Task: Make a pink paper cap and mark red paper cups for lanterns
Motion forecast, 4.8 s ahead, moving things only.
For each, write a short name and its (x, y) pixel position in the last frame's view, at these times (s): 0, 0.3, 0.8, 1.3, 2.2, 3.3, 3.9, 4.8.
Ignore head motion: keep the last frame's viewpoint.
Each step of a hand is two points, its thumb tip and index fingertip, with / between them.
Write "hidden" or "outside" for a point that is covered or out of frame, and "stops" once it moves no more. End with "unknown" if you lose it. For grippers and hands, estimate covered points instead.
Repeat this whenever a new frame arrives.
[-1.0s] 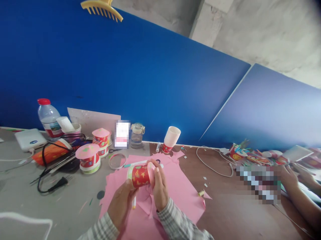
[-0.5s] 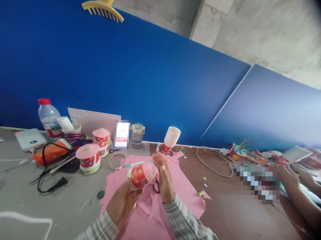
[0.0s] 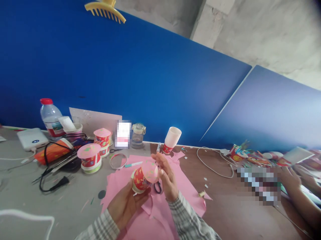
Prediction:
red paper cup with pink conical cap: (144, 177) (146, 180) (148, 184) (145, 180) (147, 164) (142, 167) (143, 169) (144, 170)
left hand: (132, 178)/(143, 178) (135, 178)/(146, 181) (137, 184)/(151, 186) (134, 182)/(150, 184) (128, 174)/(133, 171) unknown
right hand: (161, 170)/(159, 154) (157, 173)/(151, 159) (158, 183)/(153, 163) (165, 176)/(157, 156) (151, 173)/(145, 164) (148, 173)/(139, 171) (153, 169)/(141, 169) (154, 170)/(140, 172)

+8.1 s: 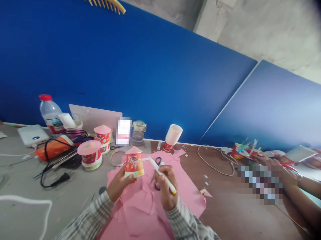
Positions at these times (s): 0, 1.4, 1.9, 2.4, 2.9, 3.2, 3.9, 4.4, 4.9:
white marker with yellow end: hidden (155, 193) (154, 191) (155, 190) (155, 191) (155, 191) (156, 191) (157, 191) (155, 185)

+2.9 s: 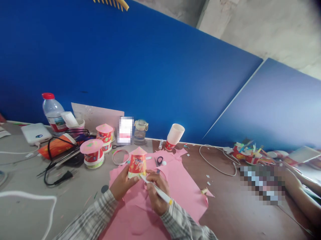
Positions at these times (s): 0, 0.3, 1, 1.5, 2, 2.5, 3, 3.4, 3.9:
white marker with yellow end: (157, 191) (158, 191) (158, 190) (159, 190) (157, 184) stops
right hand: (149, 183)/(146, 181) (149, 183)/(146, 183) (150, 183)/(146, 183) (151, 182)/(148, 182) (150, 177)/(148, 173) stops

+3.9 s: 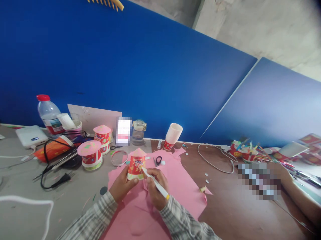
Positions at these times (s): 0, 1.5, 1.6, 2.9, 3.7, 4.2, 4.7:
white marker with yellow end: (156, 184) (157, 184) (157, 184) (156, 175) (158, 187) (157, 185) (158, 184)
left hand: (139, 179)/(137, 166) (139, 179)/(138, 166) (139, 179)/(138, 166) (143, 184)/(137, 161) (141, 178)/(136, 163) stops
right hand: (148, 178)/(146, 174) (149, 179)/(147, 175) (149, 179)/(147, 175) (145, 175)/(154, 160) (153, 181)/(144, 173) stops

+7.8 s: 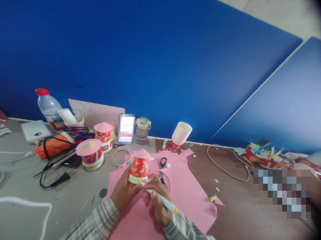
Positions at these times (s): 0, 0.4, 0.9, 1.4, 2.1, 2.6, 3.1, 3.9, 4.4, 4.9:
right hand: (155, 193)/(143, 189) (154, 193)/(141, 189) (156, 192)/(144, 189) (153, 198)/(145, 184) stops

